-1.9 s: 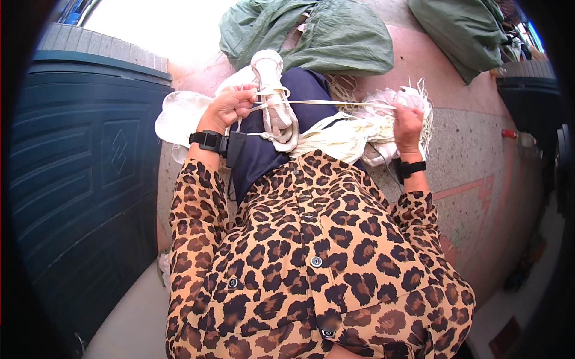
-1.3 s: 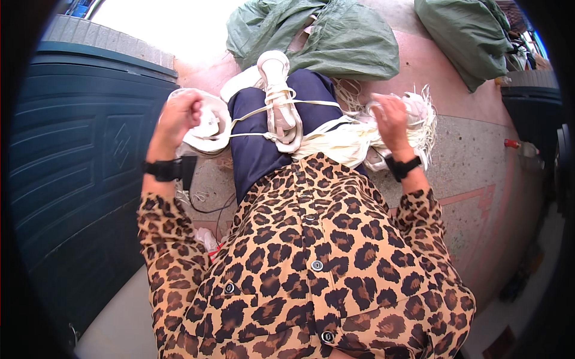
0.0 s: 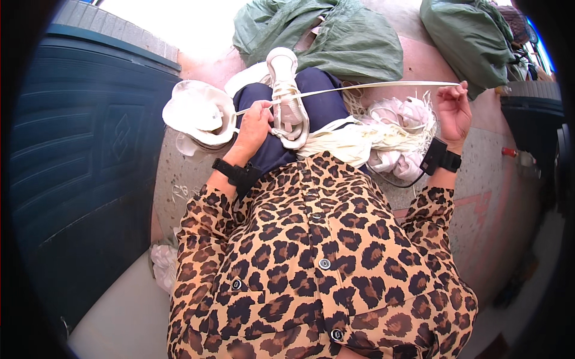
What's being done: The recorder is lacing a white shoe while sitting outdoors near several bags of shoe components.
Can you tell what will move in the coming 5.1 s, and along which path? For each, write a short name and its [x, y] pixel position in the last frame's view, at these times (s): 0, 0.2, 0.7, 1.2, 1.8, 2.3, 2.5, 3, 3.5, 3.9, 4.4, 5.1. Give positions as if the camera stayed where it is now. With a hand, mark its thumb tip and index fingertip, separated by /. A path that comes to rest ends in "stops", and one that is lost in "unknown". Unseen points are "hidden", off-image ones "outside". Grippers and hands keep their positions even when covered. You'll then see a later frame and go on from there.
cream shoelace: [289, 96] [289, 97] [290, 97] [289, 97] [287, 93] [287, 94] [289, 94] [292, 92] [302, 83] [323, 88] [304, 95] [288, 97]
left hand: [269, 110]/[270, 108] [267, 112]/[270, 110] [269, 104]/[269, 106] [269, 103]/[271, 106] [270, 103]/[269, 107] [277, 107]/[275, 109] [280, 109]/[274, 109] [282, 98]/[277, 96] [297, 86]/[293, 77] [318, 89]/[311, 78] [264, 97]/[267, 87] [273, 112]/[269, 109]
right hand: [464, 92]/[461, 81] [448, 83]/[447, 70] [322, 116]/[317, 112] [313, 103]/[313, 106] [307, 106]/[308, 106] [302, 111]/[311, 109] [307, 109]/[313, 107] [309, 104]/[308, 101] [304, 108]/[304, 107] [360, 56]/[367, 52] [419, 30]/[405, 29] [287, 112]/[283, 111]

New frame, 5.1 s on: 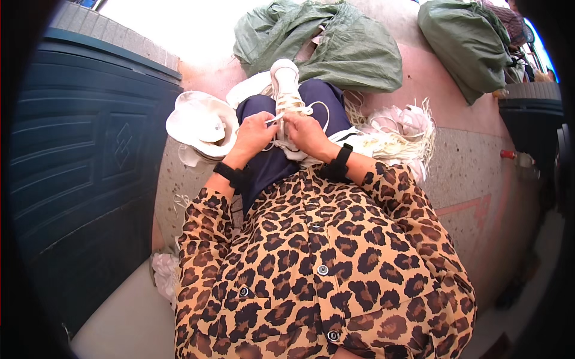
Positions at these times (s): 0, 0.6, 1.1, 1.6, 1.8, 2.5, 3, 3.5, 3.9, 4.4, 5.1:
cream shoelace: [290, 108] [289, 111] [306, 107] [305, 113] [292, 112] [286, 112] [289, 111] [291, 108] [289, 108] [290, 105] [292, 110]
left hand: [275, 123]/[271, 120] [254, 112]/[256, 108] [290, 121]/[292, 116] [180, 85]/[189, 85] [239, 116]/[243, 118] [267, 128]/[267, 133] [271, 122]/[269, 127] [278, 122]/[275, 127] [280, 124]/[274, 126] [283, 127]/[283, 124] [271, 78]/[270, 82]
right hand: [289, 123]/[286, 122] [308, 122]/[310, 129] [378, 62]/[360, 75] [392, 59]/[391, 73] [331, 116]/[327, 114] [304, 124]/[304, 122] [306, 119]/[312, 121] [307, 122]/[313, 123] [310, 119]/[315, 119] [307, 124]/[309, 124] [305, 81]/[305, 74]

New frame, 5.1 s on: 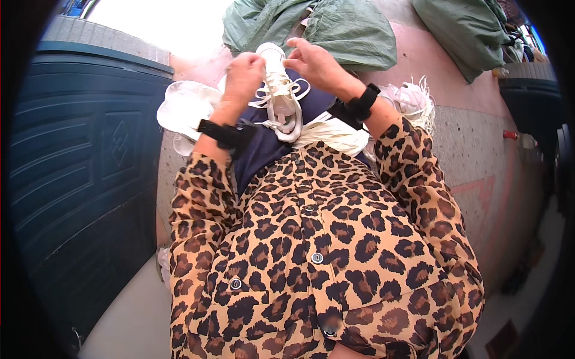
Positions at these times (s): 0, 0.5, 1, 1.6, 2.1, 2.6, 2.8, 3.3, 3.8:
white and pink shoe upper: [189, 107] [197, 109] [185, 107] [189, 113] [204, 86] [232, 82] [278, 80] [268, 64] [274, 85]
cream shoelace: hidden hidden [306, 21] hidden hidden hidden hidden [324, 100] hidden
stack of white shoe uppers: [186, 136] [186, 136] [185, 136] [146, 143] [178, 120] [179, 107] [177, 92] [191, 109] [191, 109]
left hand: [260, 59]/[259, 63] [172, 122]/[162, 120] [158, 100]/[148, 86] [185, 94]/[178, 82] [171, 115]/[170, 108] [199, 105]/[201, 93] [229, 99]/[225, 86] [258, 93]/[258, 80] [260, 111]/[262, 98]
right hand: [294, 60]/[294, 53] [319, 122]/[322, 120] [329, 19]/[308, 17] [232, 133]/[233, 122] [225, 113]/[226, 114] [260, 99]/[259, 103] [316, 73]/[310, 76] [310, 109]/[310, 109] [291, 92]/[289, 100]

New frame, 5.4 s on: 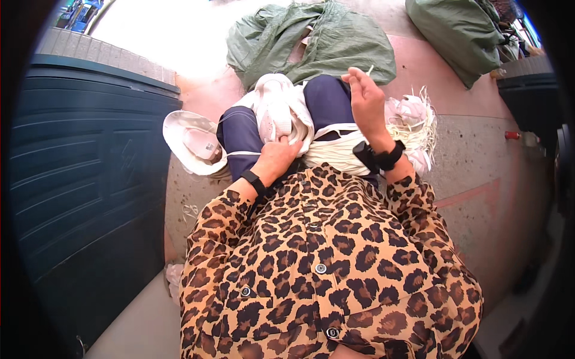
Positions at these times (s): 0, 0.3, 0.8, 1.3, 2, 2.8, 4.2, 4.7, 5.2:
white and pink shoe upper: [280, 112] [284, 110] [282, 106] [285, 117] [286, 115] [287, 119] [290, 123] [291, 122] [285, 122]
cream shoelace: [367, 74] [313, 103] [314, 103] [308, 103] [312, 106] [313, 74] [288, 102] [284, 102] [282, 101]
left hand: [291, 149]/[299, 142] [292, 151]/[298, 143] [305, 133]/[303, 129] [280, 129]/[268, 130] [285, 141]/[283, 135] [269, 117]/[270, 112] [283, 102]/[276, 103] [282, 105]/[277, 100] [252, 99]/[253, 98]
right hand: [349, 80]/[346, 75] [310, 126]/[310, 112] [310, 121]/[309, 115] [307, 124]/[305, 116] [306, 130]/[304, 121] [310, 75]/[310, 67] [295, 97]/[296, 99] [296, 100]/[290, 95] [297, 107]/[296, 91]

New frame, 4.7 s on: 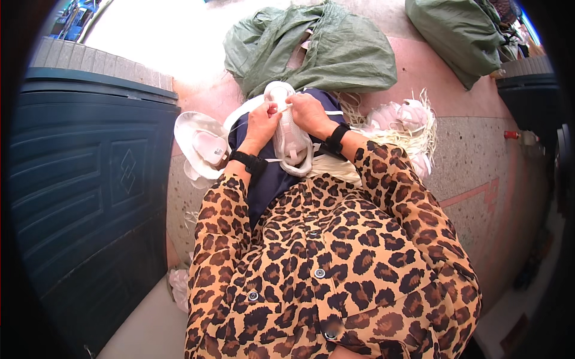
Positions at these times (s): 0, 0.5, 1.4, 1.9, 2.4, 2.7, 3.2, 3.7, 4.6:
left hand: [280, 112]/[276, 108] [250, 108]/[251, 106] [111, 151]/[112, 151] [271, 118]/[269, 119] [266, 119]/[266, 119] [269, 117]/[267, 118] [273, 114]/[270, 116] [272, 127]/[265, 122] [270, 124]/[272, 119]
right hand: [294, 108]/[288, 102] [295, 114]/[295, 98] [471, 69]/[463, 58] [297, 114]/[297, 112] [296, 106]/[298, 108] [296, 112]/[298, 111] [291, 114]/[292, 113] [301, 115]/[304, 113] [295, 121]/[295, 119]

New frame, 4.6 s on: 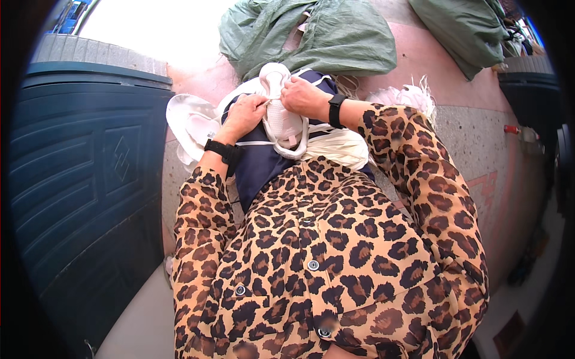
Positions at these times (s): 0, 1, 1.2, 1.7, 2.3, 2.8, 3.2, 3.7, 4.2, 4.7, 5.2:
cream shoelace: [273, 99] [269, 95] [290, 112] [286, 94] [280, 70] [274, 47] [312, 35] [332, 30] [330, 31] [334, 31] [308, 88]
left hand: [264, 106]/[266, 102] [270, 106]/[269, 101] [285, 113]/[286, 106] [289, 101]/[291, 103] [252, 77]/[255, 79] [270, 88]/[268, 86] [275, 74]/[278, 67] [286, 82]/[289, 78] [287, 82]/[286, 78] [295, 84]/[297, 75] [263, 92]/[261, 96]
right hand: [290, 103]/[290, 102] [278, 108]/[283, 107] [296, 114]/[303, 116] [294, 95]/[285, 95] [286, 40]/[275, 49] outside unknown

